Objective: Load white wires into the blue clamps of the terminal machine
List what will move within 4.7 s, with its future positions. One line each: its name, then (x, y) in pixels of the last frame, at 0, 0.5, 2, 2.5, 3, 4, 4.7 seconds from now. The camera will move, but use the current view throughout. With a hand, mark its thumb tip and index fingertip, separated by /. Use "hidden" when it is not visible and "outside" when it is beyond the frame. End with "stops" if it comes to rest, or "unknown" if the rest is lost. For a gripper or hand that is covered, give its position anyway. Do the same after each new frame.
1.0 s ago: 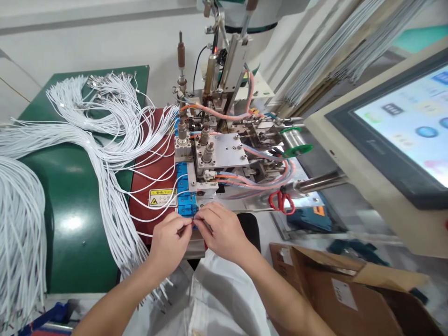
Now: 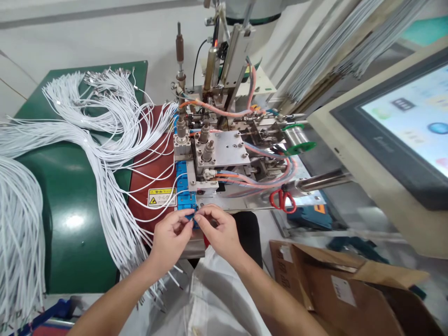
white wire: (188, 217) (188, 213) (187, 210) (186, 209) (186, 208) (179, 192) (179, 192)
white wire: hidden hidden hidden hidden hidden (158, 255) (194, 221)
left hand: (191, 222)/(193, 212) (180, 216)/(187, 213) (175, 213)/(188, 210) (173, 216)/(192, 207) (175, 215)/(193, 209) (162, 257)/(161, 260) (199, 225)/(203, 216)
right hand: (198, 216)/(196, 219) (205, 209)/(202, 214) (204, 202)/(202, 213) (200, 202)/(206, 215) (201, 203)/(206, 216) (229, 200)/(223, 213) (213, 216)/(205, 219)

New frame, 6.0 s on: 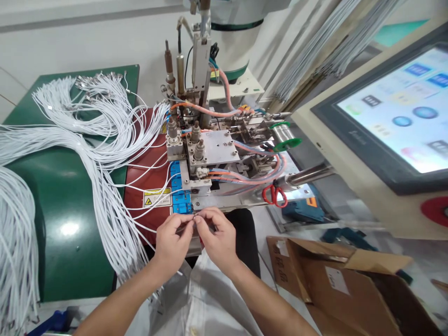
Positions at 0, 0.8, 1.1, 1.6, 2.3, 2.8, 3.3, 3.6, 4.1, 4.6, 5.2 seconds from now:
white wire: (188, 220) (185, 219) (185, 218) (183, 214) (181, 210) (173, 192) stops
white wire: hidden hidden hidden hidden hidden (163, 262) (152, 251) (183, 226) (190, 218) stops
left hand: (191, 221)/(195, 219) (188, 221)/(190, 216) (188, 222)/(191, 212) (179, 217)/(184, 212) (173, 211)/(181, 212) (166, 255)/(168, 251) (155, 257)/(152, 264) (174, 231)/(177, 231) (193, 221)/(199, 217) (192, 221)/(198, 219) (191, 223)/(194, 221)
right hand: (199, 217)/(196, 222) (197, 219)/(194, 223) (196, 216)/(194, 221) (199, 209)/(197, 215) (196, 201)/(197, 213) (224, 193)/(215, 205) (224, 204)/(215, 217) (218, 219)/(206, 219) (208, 214)/(202, 215) (202, 216)/(199, 219) (199, 215)/(196, 222)

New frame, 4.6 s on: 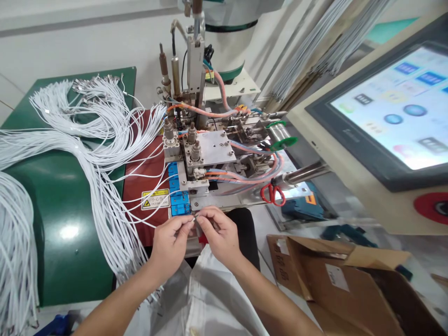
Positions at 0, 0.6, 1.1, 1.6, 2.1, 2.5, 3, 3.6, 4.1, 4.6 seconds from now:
white wire: (188, 220) (185, 220) (185, 224) (183, 221) (184, 220) (181, 209) (180, 210) (172, 193) stops
white wire: hidden hidden hidden hidden hidden hidden hidden hidden (165, 258) (195, 230)
left hand: (190, 222)/(196, 220) (189, 224)/(193, 222) (187, 228)/(193, 231) (185, 224)/(186, 215) (183, 225)/(185, 217) (171, 211)/(178, 210) (170, 212)/(179, 211) (161, 222)/(172, 213) (164, 256)/(159, 260) (188, 234)/(195, 226)
right hand: (200, 217)/(197, 220) (196, 216)/(194, 223) (196, 221)/(195, 227) (193, 218)/(190, 225) (197, 215)/(195, 220) (195, 208)/(194, 214) (191, 203)/(194, 213) (209, 197)/(204, 204) (213, 203)/(210, 216) (215, 228)/(210, 227)

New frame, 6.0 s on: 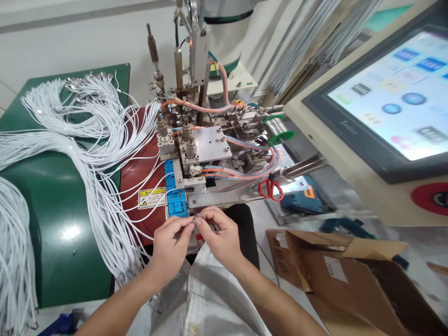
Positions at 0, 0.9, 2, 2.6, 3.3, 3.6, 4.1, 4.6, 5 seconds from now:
white wire: (188, 221) (187, 224) (183, 220) (179, 214) (178, 209) stops
left hand: (191, 224)/(197, 222) (188, 225)/(195, 229) (187, 221)/(186, 212) (174, 219)/(179, 216) (170, 209)/(177, 211) (170, 209)/(176, 211) (170, 210)/(177, 211) (171, 210)/(176, 212) (169, 215)/(175, 214)
right hand: (199, 217)/(198, 224) (199, 221)/(195, 225) (194, 215)/(194, 223) (193, 206)/(192, 211) (191, 200)/(192, 209) (187, 199)/(190, 209) (192, 205)/(189, 208) (192, 203)/(191, 210) (189, 199)/(193, 212)

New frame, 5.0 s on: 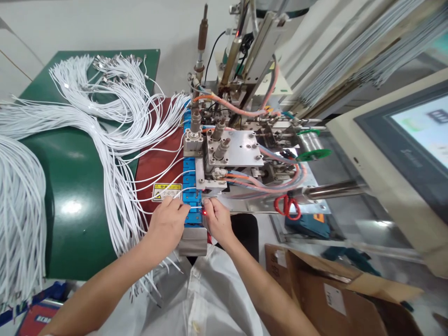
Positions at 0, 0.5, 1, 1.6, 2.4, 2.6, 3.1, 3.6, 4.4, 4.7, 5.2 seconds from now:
white wire: (193, 207) (187, 188) stops
white wire: hidden (163, 254) (206, 233) (210, 223) (207, 223) (206, 223) (204, 221) (203, 222) (204, 227) (202, 224) (203, 222)
left hand: (183, 212)/(188, 212) (157, 252)/(158, 256) (193, 234)/(202, 227) (207, 228)/(213, 218) (209, 225)/(214, 229) (207, 226)/(212, 229) (206, 225)/(210, 226) (204, 224)/(207, 227) (203, 230)/(209, 234) (202, 226)/(203, 229) (203, 222)/(204, 225)
right hand: (206, 199)/(207, 213) (241, 202)/(230, 212) (247, 230)/(223, 227) (223, 223)/(220, 222) (220, 222)/(215, 225) (217, 223)/(215, 228) (214, 220)/(212, 226) (212, 219)/(213, 225) (216, 228)/(212, 234) (212, 221)/(210, 229) (211, 218)/(214, 225)

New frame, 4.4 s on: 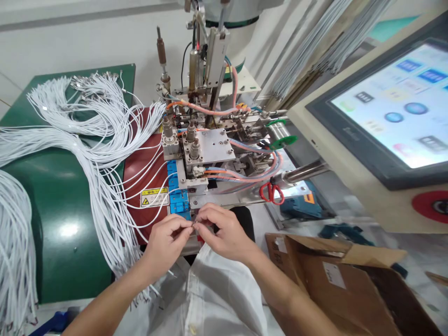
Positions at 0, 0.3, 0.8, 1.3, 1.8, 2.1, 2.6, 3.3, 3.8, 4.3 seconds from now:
white wire: (188, 225) (186, 222) (187, 221) (185, 217) (184, 218) (185, 216) (183, 209) (182, 208) (182, 208) (171, 194)
left hand: (189, 228)/(195, 231) (187, 224)/(189, 227) (188, 221)/(189, 224) (187, 219)/(186, 222) (184, 221)/(187, 223) (185, 218)/(187, 219) (174, 212)/(182, 210) (171, 211)/(180, 210) (172, 216)/(179, 213) (159, 251)/(162, 248)
right hand: (198, 224)/(195, 231) (194, 218)/(194, 226) (192, 215)/(197, 222) (194, 215)/(193, 221) (193, 216)/(192, 222) (194, 215)/(192, 220) (195, 206)/(194, 213) (194, 205)/(194, 210) (193, 201)/(196, 213) (218, 194)/(211, 204)

